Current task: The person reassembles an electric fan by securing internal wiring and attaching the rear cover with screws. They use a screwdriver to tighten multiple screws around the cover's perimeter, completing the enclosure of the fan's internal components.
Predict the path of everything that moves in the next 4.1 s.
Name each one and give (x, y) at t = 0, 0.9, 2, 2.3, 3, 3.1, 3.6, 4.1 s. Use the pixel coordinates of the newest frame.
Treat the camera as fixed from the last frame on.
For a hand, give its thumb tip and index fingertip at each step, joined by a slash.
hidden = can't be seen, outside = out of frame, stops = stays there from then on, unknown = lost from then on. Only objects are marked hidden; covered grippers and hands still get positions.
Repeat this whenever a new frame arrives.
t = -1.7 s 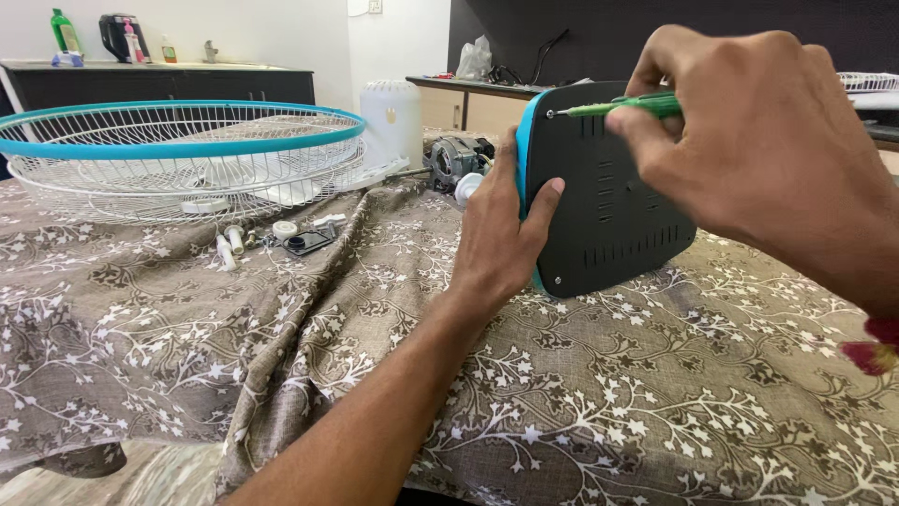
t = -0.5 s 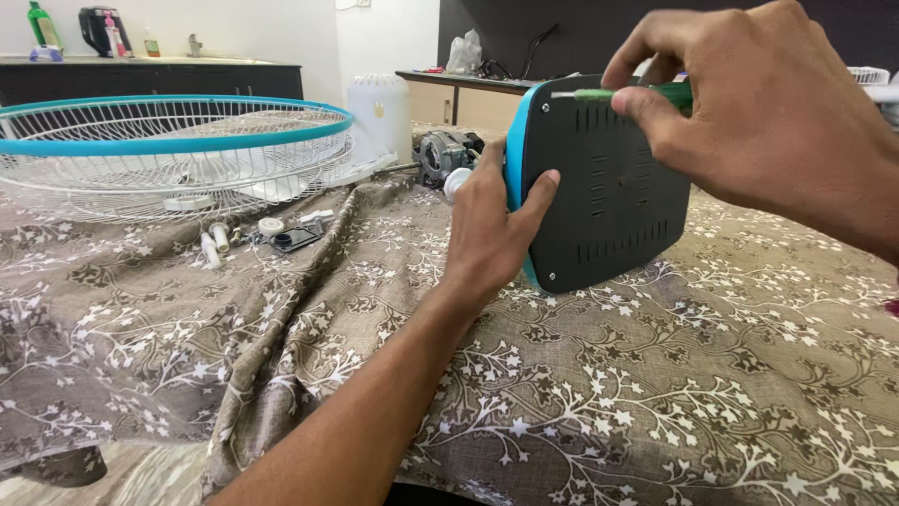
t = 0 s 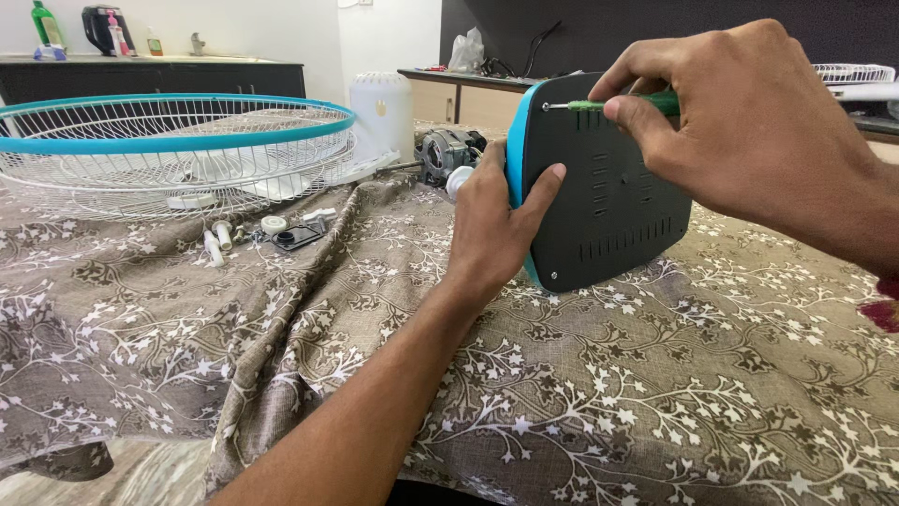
black and teal fan base: (612, 183) (600, 189) (500, 175) (508, 176) stops
green screwdriver: (625, 105) (584, 136) hidden hidden hidden hidden hidden hidden
small silver screw: (546, 107) (530, 117) (396, 99) (413, 87) (422, 84) stops
left hand: (556, 169)/(522, 162) (556, 179)/(509, 161) (390, 165)/(381, 165) (405, 171)/(383, 161) (316, 176)/(317, 170) (261, 219)/(267, 207) (261, 250)/(276, 239) (274, 253)/(262, 238)
right hand: (630, 108)/(627, 88) (586, 119)/(577, 160) (594, 166)/(600, 197) (577, 232)/(588, 234) (572, 255)/(578, 251) stops

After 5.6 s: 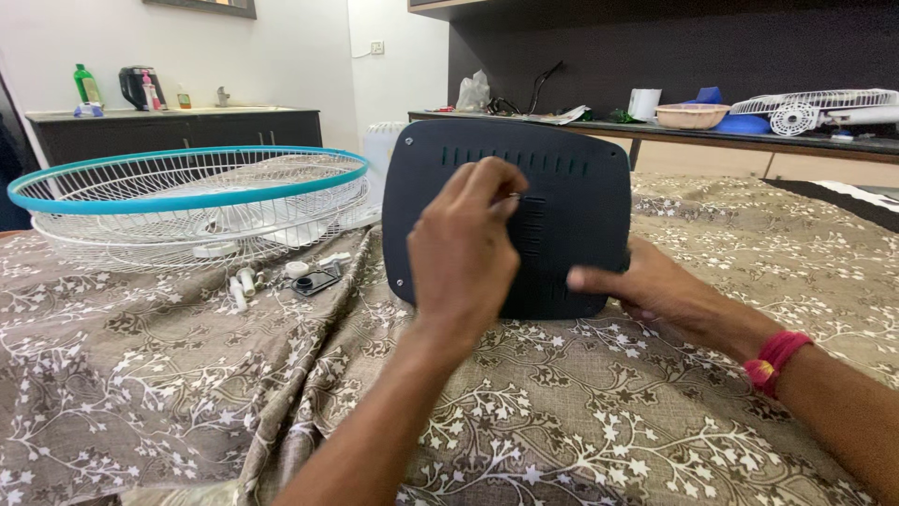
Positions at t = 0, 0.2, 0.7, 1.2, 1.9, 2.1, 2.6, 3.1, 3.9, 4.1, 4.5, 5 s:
black and teal fan base: (527, 222) (505, 217) stops
green screwdriver: hidden (682, 203) (661, 214) (651, 215) (685, 136) (682, 135) (669, 132) (647, 142) (656, 139) (637, 141) (624, 141) (631, 150)
small silver screw: (514, 197) (558, 198) (591, 234) (586, 238) (611, 149) (613, 149) (613, 145) (611, 144) (610, 144) hidden hidden hidden
left hand: (509, 193)/(515, 185) (552, 196)/(552, 185) (591, 230)/(581, 218) (583, 232)/(573, 225) (522, 229)/(463, 175) (524, 233)/(465, 172) (524, 235)/(449, 177) (544, 247)/(505, 179) (538, 233)/(514, 193) stops
right hand: (576, 281)/(586, 274) (641, 200)/(644, 219) (601, 235)/(600, 232) (595, 247)/(597, 236) (623, 158)/(626, 152) (626, 153)/(627, 150) (622, 150)/(627, 150) (610, 154)/(623, 157) (626, 153)/(650, 147) (618, 148)/(628, 146) (613, 145)/(631, 164) (609, 149)/(623, 135)

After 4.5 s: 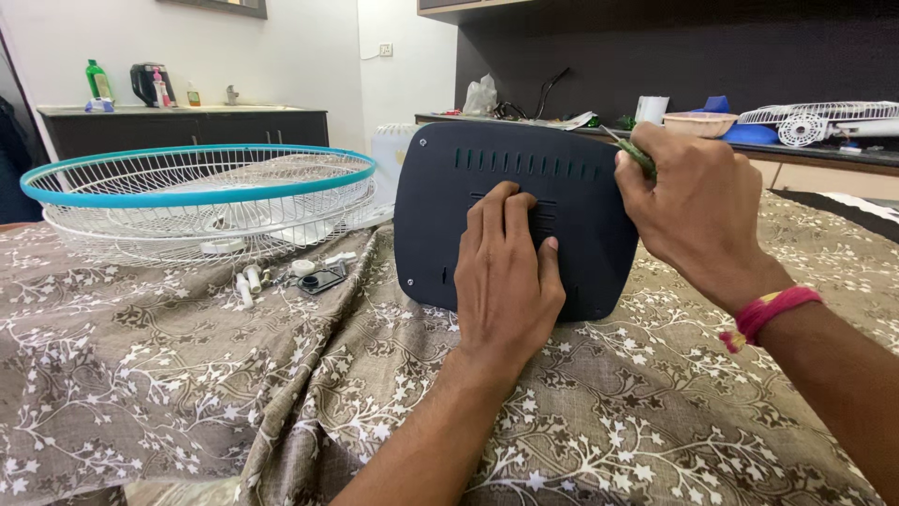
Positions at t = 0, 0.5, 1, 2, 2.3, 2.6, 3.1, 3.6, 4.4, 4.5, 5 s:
black and teal fan base: (515, 221) (514, 221) (517, 222) (520, 220) (532, 223) stops
green screwdriver: (634, 152) (641, 160) (639, 160) (636, 156) (636, 146) (641, 145) (643, 153) (655, 154) (678, 130) (687, 125) (684, 212)
small silver screw: (423, 142) (423, 142) (423, 142) (428, 143) (439, 151) stops
left hand: (547, 241)/(526, 201) (547, 243)/(525, 201) (544, 247)/(525, 206) (419, 165)/(422, 193) (430, 185)/(445, 245) stops
right hand: (622, 155)/(640, 174) (619, 159)/(634, 145) (622, 156)/(640, 159) (630, 157)/(646, 157) (636, 152)/(656, 159) (641, 150)/(657, 161) (634, 153)/(654, 164) (638, 161)/(663, 157) (660, 143)/(664, 161) (649, 159)/(653, 165) (702, 221)/(692, 220)

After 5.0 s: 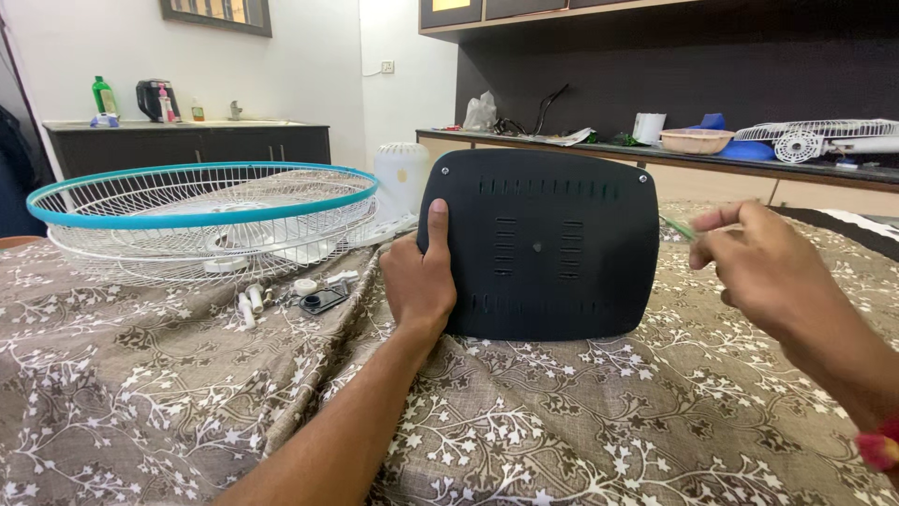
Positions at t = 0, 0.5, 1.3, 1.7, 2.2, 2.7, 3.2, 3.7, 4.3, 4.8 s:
green screwdriver: (685, 231) (699, 203) (727, 196) (721, 194) (722, 190) (703, 181) (697, 188) (696, 189) (675, 182) (715, 187)
small silver screw: (642, 179) (644, 179) (647, 180) (648, 181) (649, 182) (646, 176) (646, 179) (653, 179) (650, 177) (662, 177)
left hand: (438, 202)/(449, 258) (440, 203)/(448, 258) (439, 202)/(443, 271) (439, 200)/(439, 258) (437, 200)/(439, 259) (436, 201)/(444, 264) (446, 199)/(452, 252) (450, 201)/(448, 266) stops
right hand: (703, 240)/(694, 239) (714, 202)/(712, 203) (714, 202)/(717, 185) (707, 199)/(712, 184) (715, 193)/(712, 179) (702, 183)/(705, 178) (697, 195)/(722, 190) (685, 192)/(705, 183) (688, 179)/(696, 189) (704, 197)/(721, 180)

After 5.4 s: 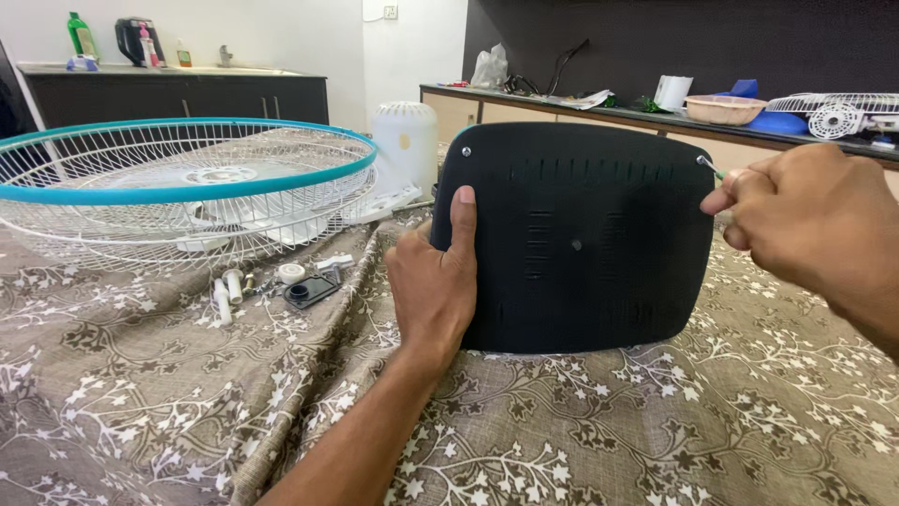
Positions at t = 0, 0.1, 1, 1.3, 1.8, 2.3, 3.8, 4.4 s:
black and teal fan base: (576, 240) (573, 240) (568, 239) (567, 240) (556, 247) (539, 265) (561, 268) (564, 269)
green screwdriver: (721, 176) (716, 176) (742, 202) (741, 186) (730, 176) (726, 182) (808, 216) (880, 226)
small silver screw: (466, 150) (464, 153) (462, 153) (460, 152) (456, 139) (415, 162) (435, 153) (438, 153)
small silver screw: (700, 159) (695, 159) (685, 160) (692, 161) (701, 186) (694, 179) (735, 184) (735, 187)
left hand: (464, 194)/(466, 270) (462, 195)/(471, 269) (464, 193)/(468, 265) (461, 195)/(463, 273) (439, 185)/(443, 259) (397, 210)/(421, 291) (488, 238)/(417, 188) (693, 242)/(632, 121)
right hand: (740, 186)/(730, 224) (731, 184)/(708, 208) (736, 183)/(705, 187) (744, 185)/(732, 174) (751, 174)/(734, 168) (745, 177)/(745, 176) (809, 221)/(800, 217) (835, 205)/(849, 198)

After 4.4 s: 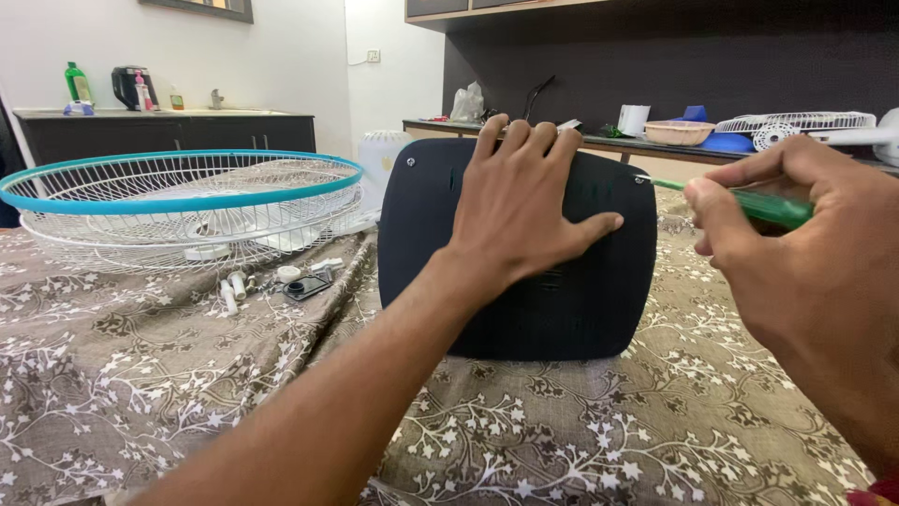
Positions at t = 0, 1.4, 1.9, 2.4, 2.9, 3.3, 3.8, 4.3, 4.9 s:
black and teal fan base: (520, 256) (524, 249) (523, 250) (525, 249) (495, 238) (472, 213) stops
green screwdriver: (737, 201) (677, 199) (691, 218) (685, 261) (634, 264) (589, 226) (588, 253) stops
small silver screw: (410, 162) (432, 154) (428, 159) (414, 163) (391, 163) (394, 149) (404, 147) stops
small silver screw: (639, 179) (646, 189) (645, 186) (640, 175) (603, 161) (559, 149) (565, 161) stops
left hand: (619, 227)/(566, 132) (629, 236)/(585, 164) (628, 235)/(580, 161) (608, 210)/(569, 119) (364, 202)/(355, 211) (360, 239)/(350, 242) (243, 283)/(240, 284) (258, 278)/(260, 278) (469, 247)/(470, 256)
right hand: (705, 187)/(718, 182) (690, 208)/(747, 259) (702, 204)/(679, 237) (626, 279)/(642, 276) (577, 297)/(580, 270) (534, 257)/(541, 242) (546, 252)/(547, 249) (552, 250)/(556, 250) (563, 248)/(563, 248)

